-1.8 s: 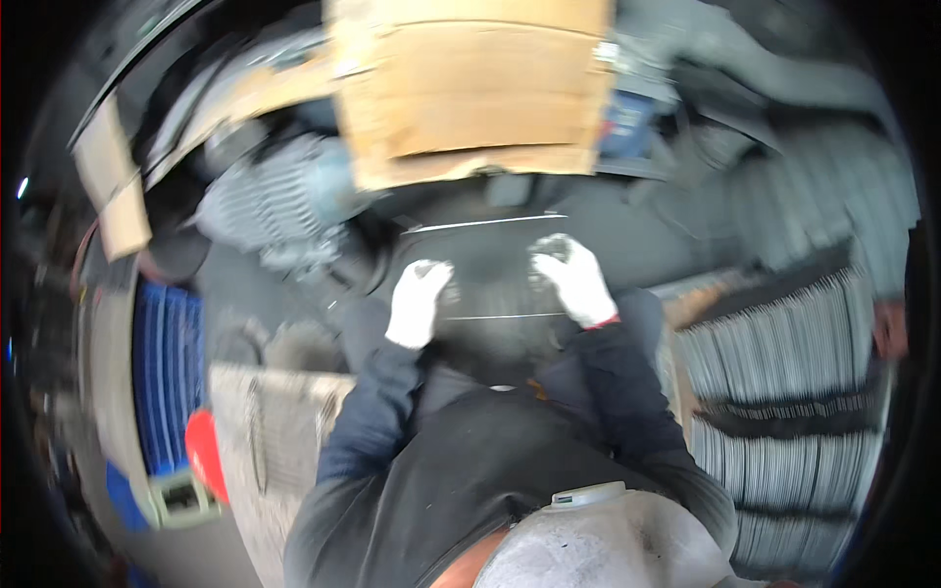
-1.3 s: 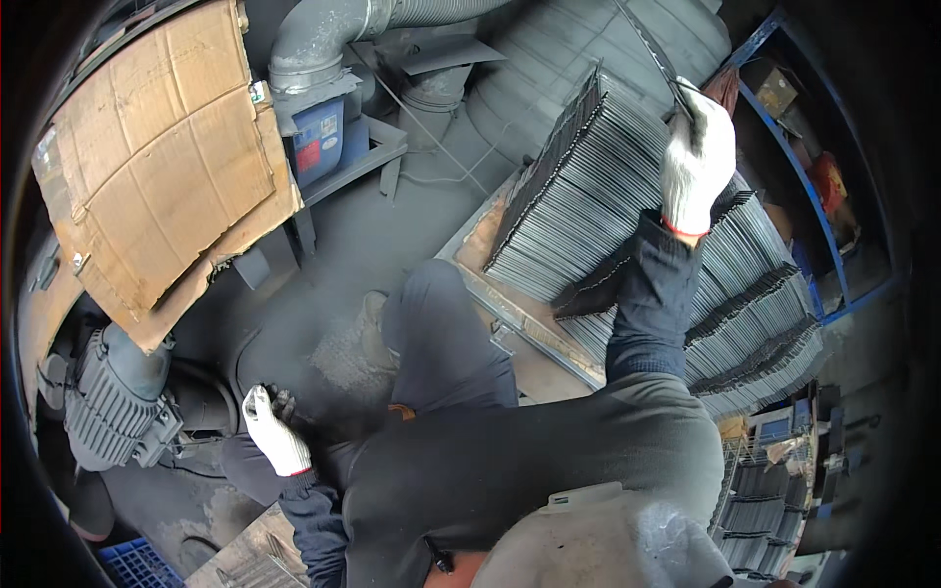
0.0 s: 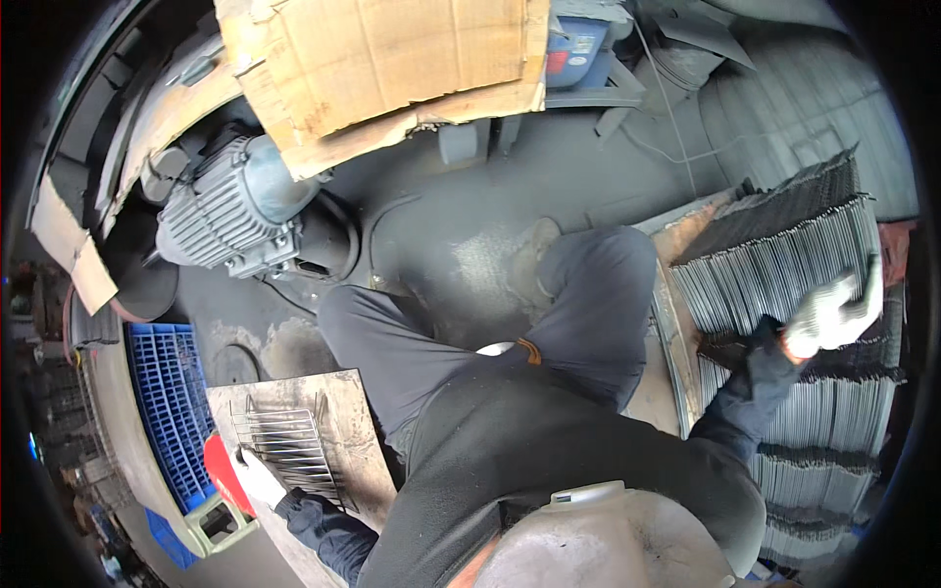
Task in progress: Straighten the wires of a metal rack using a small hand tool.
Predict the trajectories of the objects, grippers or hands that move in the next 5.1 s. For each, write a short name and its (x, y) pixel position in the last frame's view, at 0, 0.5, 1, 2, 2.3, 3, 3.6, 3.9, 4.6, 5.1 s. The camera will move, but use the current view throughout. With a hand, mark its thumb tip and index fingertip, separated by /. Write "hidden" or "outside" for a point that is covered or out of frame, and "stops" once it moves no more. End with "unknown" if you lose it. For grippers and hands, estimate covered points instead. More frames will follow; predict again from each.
metal wire rack: (287, 451) (382, 327) (505, 203) (479, 211) (453, 214) (435, 225) (431, 226) (507, 204) (418, 303) (481, 217)
left hand: (241, 450)/(234, 448) (345, 303)/(328, 274) (448, 199)/(450, 203) (431, 209)/(431, 215) (397, 220)/(401, 228) (377, 228)/(379, 235) (370, 228)/(375, 230) (457, 193)/(459, 196) (419, 293)/(401, 278) (400, 246)/(390, 224)
right hand: (860, 261)/(877, 250) (394, 284)/(389, 281) (549, 175)/(551, 175) (525, 184)/(524, 183) (492, 184)/(490, 182) (476, 197)/(471, 196) (470, 209)/(463, 205) (558, 185)/(553, 176) (453, 283)/(442, 241) (540, 239)/(542, 222)

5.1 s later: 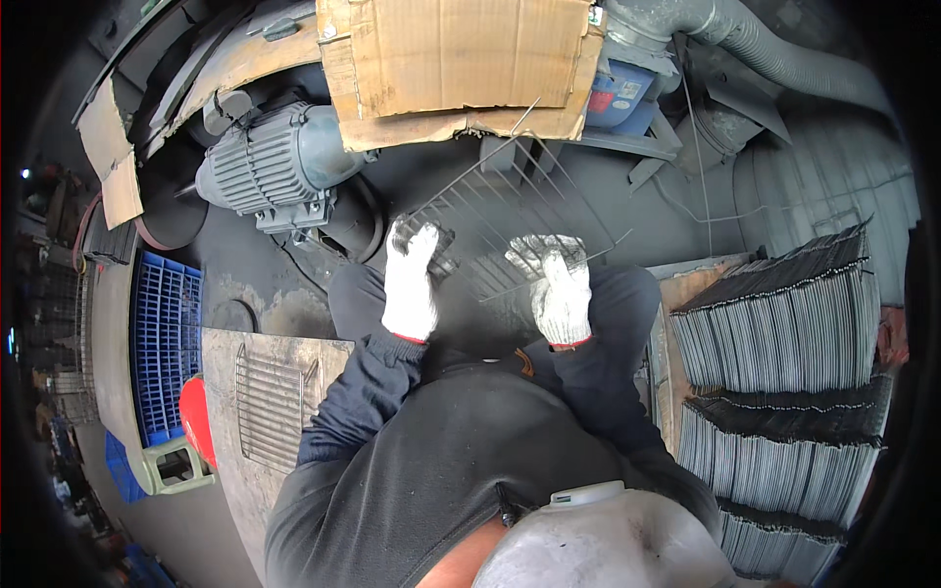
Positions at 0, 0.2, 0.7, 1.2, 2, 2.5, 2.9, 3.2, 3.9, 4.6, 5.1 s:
metal wire rack: (504, 220) (505, 224) (514, 223) (462, 227) (527, 224) (529, 225) (471, 228) (497, 226) (462, 236) (474, 243) (508, 233)
left hand: (425, 233)/(420, 213) (436, 237)/(445, 241) (473, 207)/(470, 213) (421, 221)/(419, 232) (485, 213)/(485, 228) (489, 213)/(487, 224) (426, 215)/(425, 221) (445, 215)/(448, 217) (406, 227)/(407, 231) (423, 262)/(416, 251) (472, 222)/(464, 230)
right hand: (553, 256)/(558, 240) (555, 255)/(557, 238) (556, 202)/(564, 203) (505, 204)/(512, 200) (569, 206)/(575, 201) (568, 204)/(573, 199) (514, 204)/(512, 200) (545, 206)/(541, 194) (501, 210)/(494, 201) (529, 236)/(527, 218) (548, 205)/(553, 209)

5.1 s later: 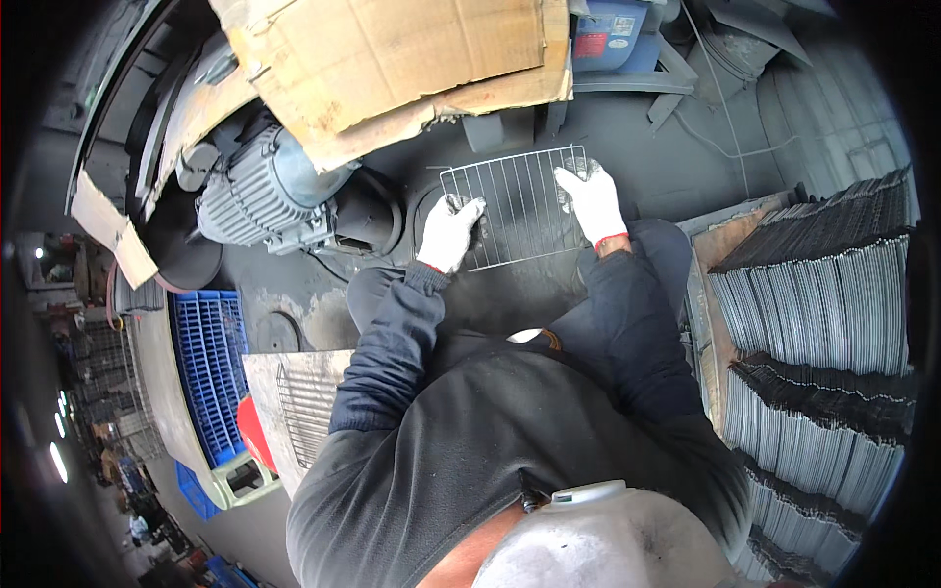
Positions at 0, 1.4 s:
left hand: (479, 204)/(473, 213) (480, 251)/(479, 266)

